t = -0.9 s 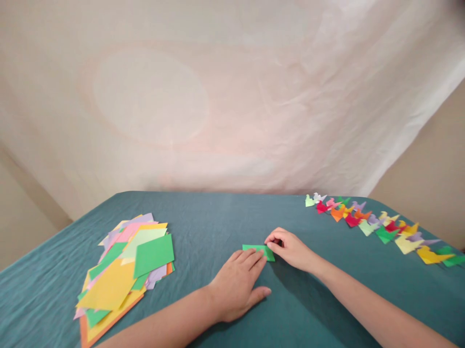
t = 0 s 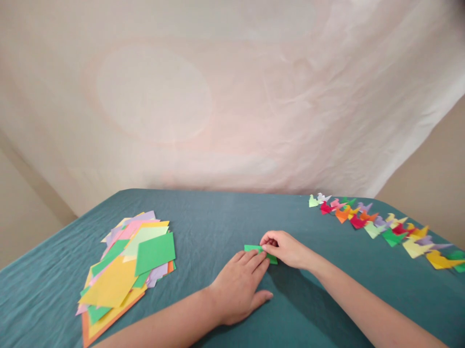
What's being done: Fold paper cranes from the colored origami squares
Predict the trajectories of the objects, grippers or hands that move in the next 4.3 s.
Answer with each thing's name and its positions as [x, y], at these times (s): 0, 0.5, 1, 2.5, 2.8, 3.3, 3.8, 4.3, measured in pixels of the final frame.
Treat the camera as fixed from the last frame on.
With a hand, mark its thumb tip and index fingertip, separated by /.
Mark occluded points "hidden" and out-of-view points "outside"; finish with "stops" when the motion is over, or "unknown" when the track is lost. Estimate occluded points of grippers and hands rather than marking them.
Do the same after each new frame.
right hand: [264, 247]/[263, 250] [265, 248]/[263, 251] [265, 247]/[263, 251] [266, 242]/[264, 245] [273, 248]/[267, 251] [279, 260]/[264, 257] [274, 265]/[261, 259] [278, 265]/[268, 265]

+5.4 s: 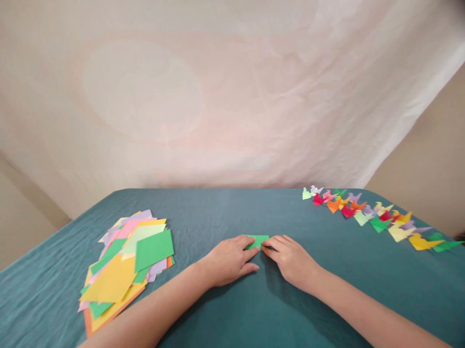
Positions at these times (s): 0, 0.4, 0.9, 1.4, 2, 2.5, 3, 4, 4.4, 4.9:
left hand: [260, 270]/[261, 251] [249, 260]/[250, 253] [240, 260]/[241, 260] [239, 253]/[241, 254] [246, 251]/[253, 232] [248, 250]/[256, 242] [251, 253]/[260, 256] [248, 249]/[252, 249] [247, 246]/[252, 247] [252, 255]/[257, 239]
right hand: [270, 255]/[261, 254] [269, 255]/[261, 253] [270, 252]/[265, 255] [276, 249]/[264, 251] [270, 249]/[263, 231] [271, 250]/[264, 244] [271, 254]/[259, 246] [269, 257]/[258, 253] [271, 256]/[259, 251] [272, 252]/[264, 239]

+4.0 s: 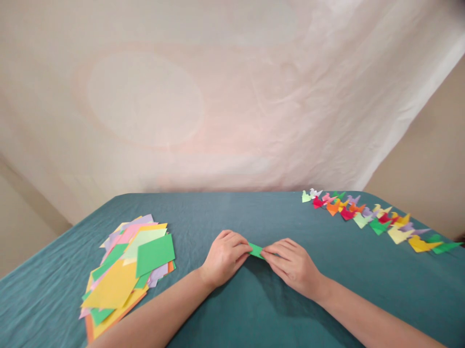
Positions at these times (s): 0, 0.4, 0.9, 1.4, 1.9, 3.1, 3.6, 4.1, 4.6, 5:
green folded origami paper: [256, 250] [257, 250] [260, 252] [260, 253] [260, 260] [258, 252] [257, 247] stops
left hand: [250, 253]/[254, 253] [249, 250]/[253, 250] [253, 259]/[258, 243] [254, 258]/[253, 249] [253, 257]/[256, 259] [248, 257]/[256, 255] [254, 258]/[257, 256] [250, 246]/[248, 254] [256, 256]/[262, 244] [272, 290]/[268, 251]
right hand: [271, 261]/[259, 257] [273, 259]/[261, 254] [274, 255]/[265, 243] [274, 255]/[267, 248] [278, 267]/[263, 256] [273, 255]/[267, 258] [271, 257]/[267, 256] [271, 246]/[273, 254] [269, 243]/[272, 250] [270, 244]/[269, 244]

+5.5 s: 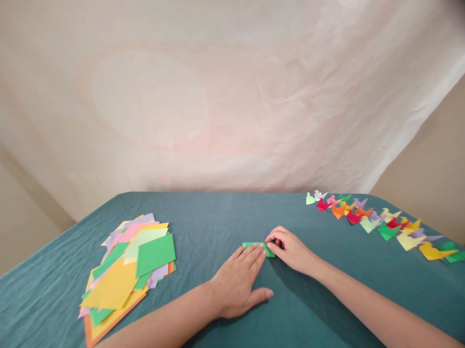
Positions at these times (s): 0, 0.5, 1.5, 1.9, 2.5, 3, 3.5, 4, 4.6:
right hand: [270, 244]/[267, 246] [267, 241]/[268, 246] [272, 239]/[269, 244] [275, 240]/[270, 245] [275, 242]/[270, 246] [271, 249]/[261, 246] [270, 249]/[263, 252] [270, 249]/[264, 254] [271, 256]/[260, 257]

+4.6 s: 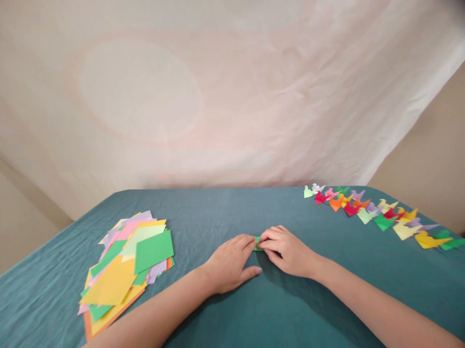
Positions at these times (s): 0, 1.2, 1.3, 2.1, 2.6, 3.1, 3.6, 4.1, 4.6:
left hand: [262, 272]/[261, 245] [263, 274]/[263, 245] [263, 274]/[262, 245] [263, 275]/[261, 244] [260, 277]/[263, 249] [258, 274]/[262, 254] [252, 271]/[247, 260] [248, 275]/[244, 261] [243, 259]/[238, 264]
right hand: [268, 249]/[257, 251] [268, 256]/[262, 256] [270, 256]/[265, 258] [279, 249]/[268, 253] [272, 255]/[261, 253] [273, 256]/[262, 254] [273, 255]/[261, 251] [279, 256]/[266, 254] [275, 249]/[268, 253]

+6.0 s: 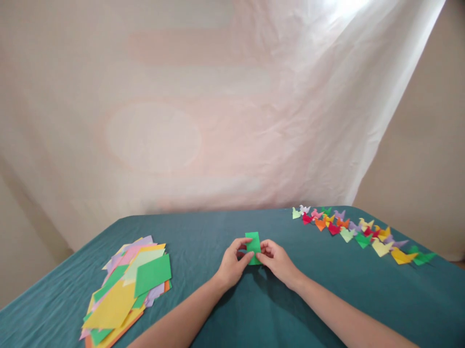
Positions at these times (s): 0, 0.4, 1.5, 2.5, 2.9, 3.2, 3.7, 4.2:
green folded origami paper: [253, 248] [252, 256] [249, 261] [250, 254] [250, 254] [250, 255] [248, 259] [250, 260]
left hand: [252, 254]/[252, 242] [251, 253]/[253, 247] [246, 246]/[253, 250] [249, 253]/[250, 246] [250, 254]/[251, 246] [250, 254]/[253, 247] [250, 251]/[252, 252] [251, 255]/[252, 255]
right hand: [257, 254]/[257, 251] [262, 256]/[260, 238] [259, 261]/[257, 249] [259, 254]/[258, 250] [259, 253]/[257, 250] [259, 252]/[256, 250] [258, 253]/[253, 253] [258, 253]/[254, 258]

